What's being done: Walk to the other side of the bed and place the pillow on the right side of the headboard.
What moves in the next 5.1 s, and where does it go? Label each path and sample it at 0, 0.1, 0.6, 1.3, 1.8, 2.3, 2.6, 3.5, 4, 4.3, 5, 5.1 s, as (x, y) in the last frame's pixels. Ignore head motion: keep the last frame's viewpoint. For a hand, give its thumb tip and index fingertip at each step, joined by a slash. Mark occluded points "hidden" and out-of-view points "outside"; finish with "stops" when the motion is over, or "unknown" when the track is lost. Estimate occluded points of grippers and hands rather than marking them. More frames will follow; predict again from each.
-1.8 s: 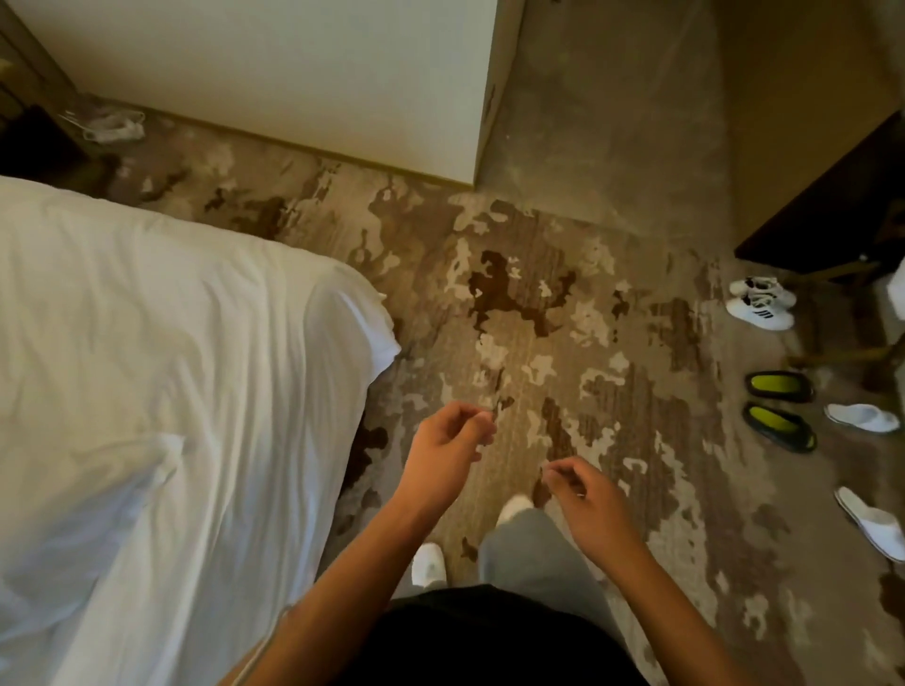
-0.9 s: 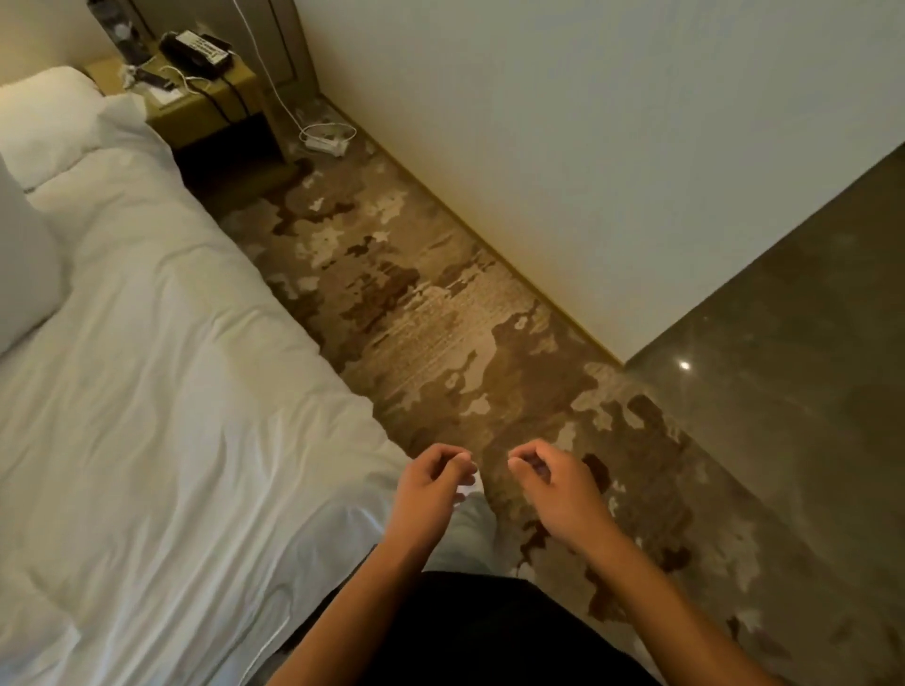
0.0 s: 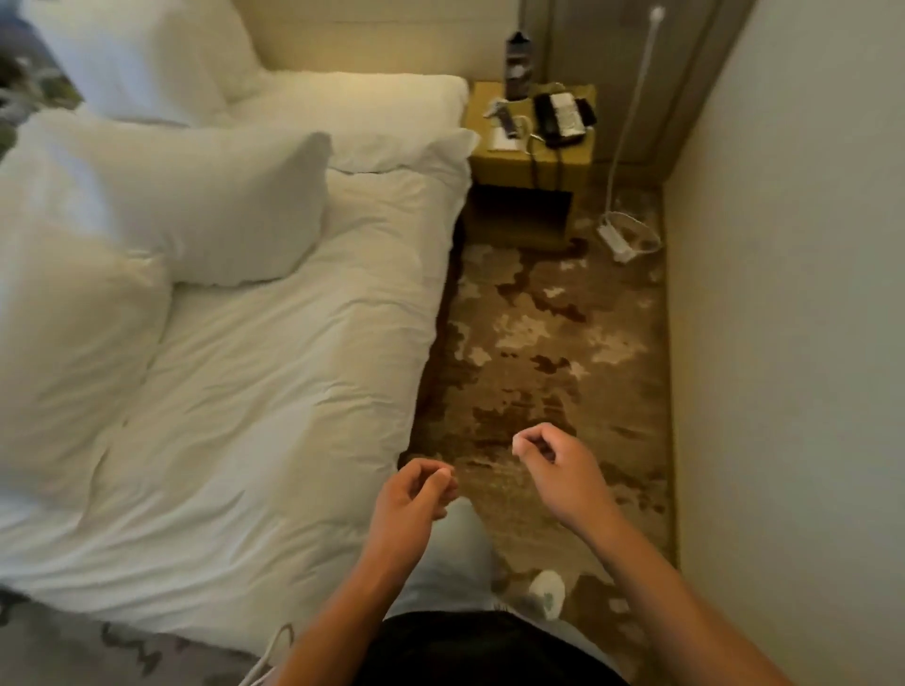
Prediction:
large white pillow: (209, 198) (209, 198) (209, 198) (209, 198) (209, 198) (198, 191) (195, 185) (325, 98) (327, 115) stops
left hand: (442, 471)/(456, 478) (429, 438)/(442, 440) (402, 218)/(411, 217) (320, 139)/(327, 139) (232, 125)/(227, 140) (241, 150)/(227, 160) (241, 150)/(227, 160) (269, 50)/(270, 60) (276, 49)/(278, 57) (257, 60)/(263, 70) (246, 50)/(251, 61) (251, 60)/(253, 69)
right hand: (517, 440)/(511, 447) (493, 384)/(488, 392) (465, 238)/(462, 242) (344, 110)/(346, 118) (282, 116)/(285, 116) (246, 137)/(268, 143) (250, 133)/(261, 134) outside (299, 23)/(303, 28) (301, 8)/(304, 11) outside/(329, 9) outside/(324, 8)

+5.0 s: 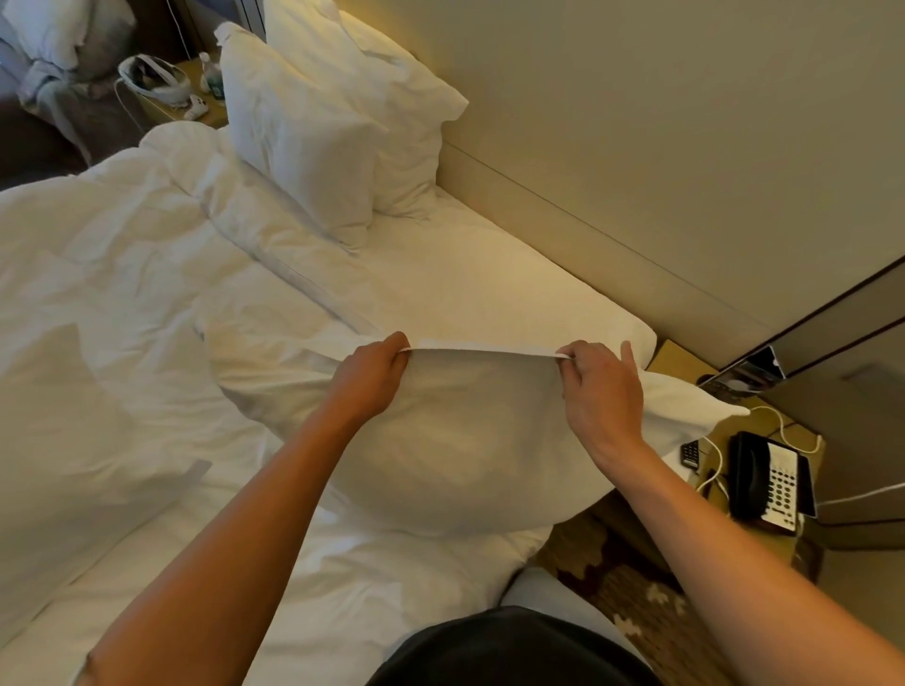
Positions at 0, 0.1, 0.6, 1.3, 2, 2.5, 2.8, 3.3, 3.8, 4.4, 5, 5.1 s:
large white pillow: (467, 429) (467, 431) (457, 438) (459, 446) (555, 348) (647, 304) (650, 302) (610, 246) (595, 267) (590, 268) (596, 262) (596, 262)
left hand: (403, 346)/(402, 356) (403, 356)/(400, 359) (375, 361)/(378, 378) (364, 374)/(361, 401) (515, 205)/(507, 234) (657, 167)/(640, 195) (644, 136)/(631, 162) (587, 101)/(575, 123) (555, 170)/(547, 186) (530, 177)/(528, 189) (540, 172)/(539, 184) (537, 172)/(536, 184)
right hand: (573, 353)/(563, 357) (572, 353)/(557, 360) (542, 396)/(548, 396) (563, 392)/(558, 408) (749, 228)/(727, 240) (850, 206)/(828, 219) (825, 191)/(806, 202) (751, 171)/(741, 188) (695, 209)/(687, 221) (675, 215)/(678, 214) (695, 203)/(694, 218) (691, 206)/(691, 220)

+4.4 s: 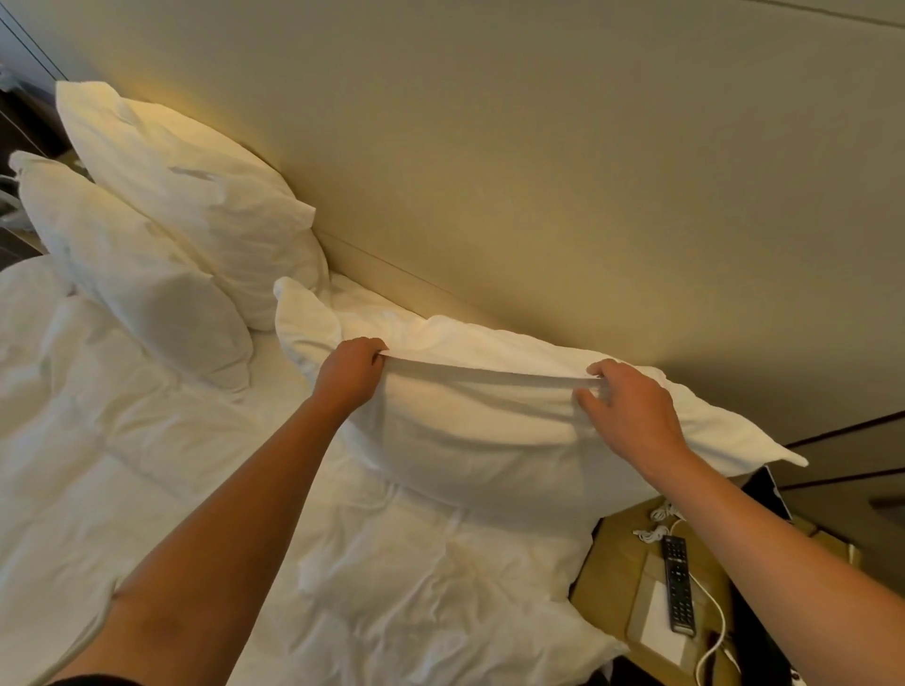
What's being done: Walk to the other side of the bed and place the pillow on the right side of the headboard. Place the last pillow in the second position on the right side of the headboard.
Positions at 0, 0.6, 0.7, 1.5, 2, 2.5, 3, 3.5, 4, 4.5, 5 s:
large white pillow: (502, 417) (503, 420) (504, 420) (453, 415) (422, 432) (442, 367) (467, 344) (454, 341) (438, 331) stops
left hand: (376, 349)/(383, 356) (384, 348)/(388, 361) (380, 348)/(384, 361) (265, 310)/(281, 314) (237, 336)/(254, 341) (273, 203)/(290, 211) (416, 334)/(381, 313) (449, 351)/(422, 335) (504, 524)/(507, 521) outside outside
right hand: (582, 389)/(590, 378) (605, 379)/(606, 406) (599, 385)/(602, 412) (527, 382)/(525, 417) (459, 379)/(454, 411) (487, 274)/(479, 297) (505, 336)/(516, 300) (534, 362)/(537, 323) (622, 563)/(612, 552) outside outside

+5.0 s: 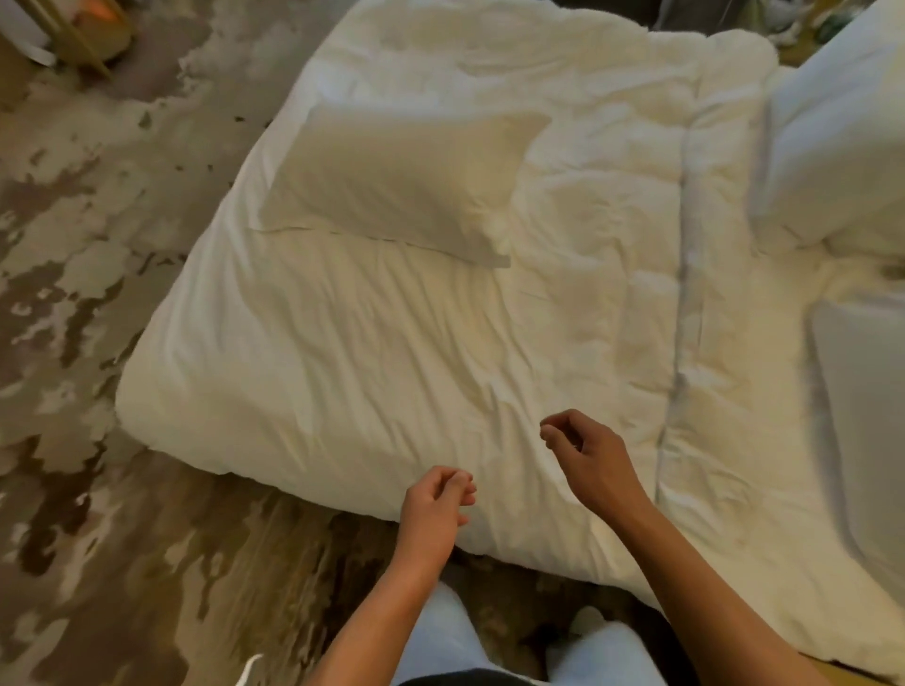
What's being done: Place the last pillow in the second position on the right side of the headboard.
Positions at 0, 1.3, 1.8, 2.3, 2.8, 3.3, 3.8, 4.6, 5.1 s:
smaller white pillow: (403, 181) (403, 181) (426, 183) (422, 188) (398, 179) (387, 223) (409, 293) (470, 423) (509, 434)
left hand: (461, 473)/(474, 479) (405, 131)/(410, 139) (453, 161)/(434, 153) (451, 175)/(434, 165) (432, 193)/(416, 184) (361, 203)/(355, 159) (391, 282)/(409, 206) (434, 362)/(438, 360) (468, 334)/(461, 346)
right hand: (547, 429)/(540, 433) (442, 113)/(451, 108) (458, 129)/(479, 134) (458, 138)/(480, 148) (446, 152)/(464, 156) (421, 233)/(441, 235) (442, 295)/(466, 296) (508, 470)/(539, 462) (577, 430)/(598, 436)

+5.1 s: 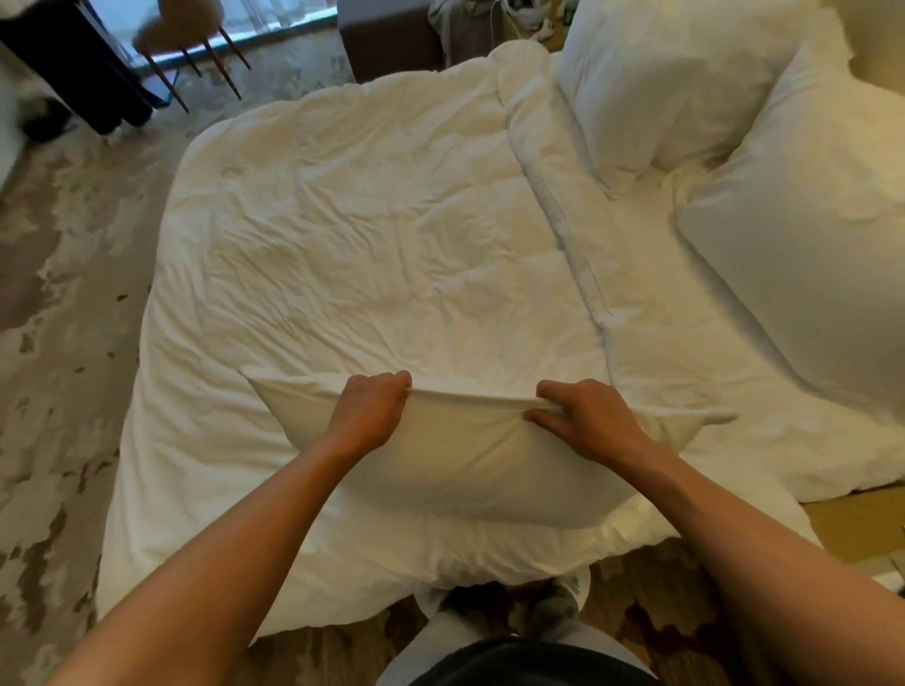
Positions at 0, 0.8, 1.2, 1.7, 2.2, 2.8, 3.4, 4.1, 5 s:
smaller white pillow: (481, 450) (614, 413) (584, 401) (570, 400) (642, 376) outside outside (848, 257) (778, 230)
left hand: (400, 384)/(399, 397) (522, 364)/(522, 375) (516, 349)/(518, 361) (505, 357)/(497, 374) (535, 296)/(526, 314) (881, 204)/(849, 227) outside/(888, 198) (783, 164)/(767, 182) (720, 233)/(713, 196)
right hand: (528, 415)/(548, 410) (714, 364)/(716, 365) (719, 344)/(714, 357) (703, 344)/(713, 361) (750, 315)/(781, 333) outside outside outside (776, 220)/(821, 192)

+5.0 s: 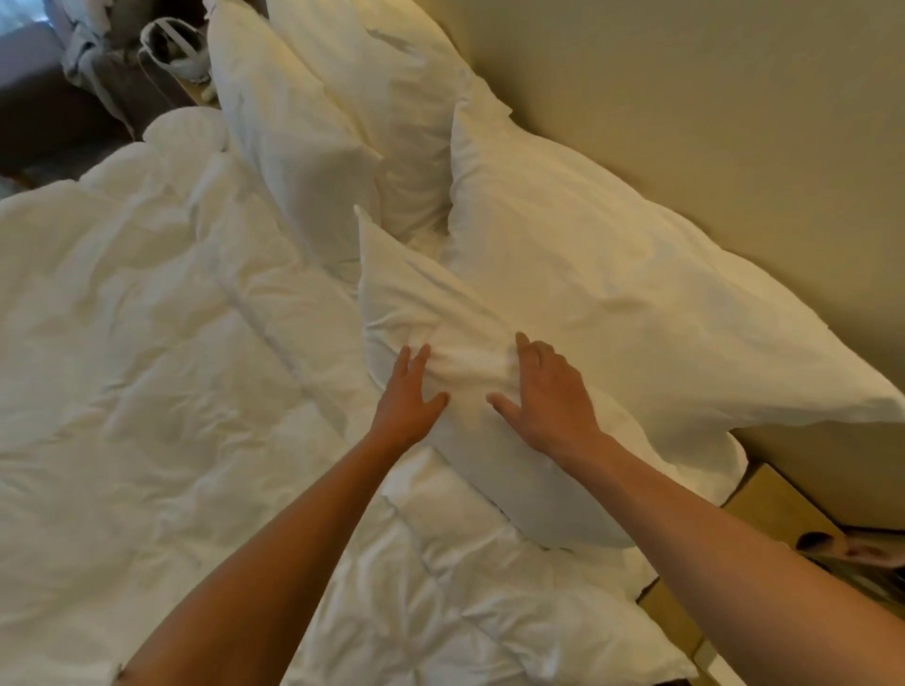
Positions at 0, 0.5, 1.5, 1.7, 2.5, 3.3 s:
smaller white pillow: (495, 403) (460, 407) (524, 325) (517, 344) (497, 348) (537, 347)
left hand: (447, 395)/(424, 345) (411, 424)/(380, 384) (529, 331)/(474, 294) (510, 353)/(458, 318) (529, 396)/(479, 361) (578, 418)/(528, 401)
right hand: (489, 391)/(522, 333) (440, 363)/(446, 352) (554, 282)/(559, 284) (533, 301)/(536, 305) (554, 332)/(566, 311) (620, 368)/(623, 353)

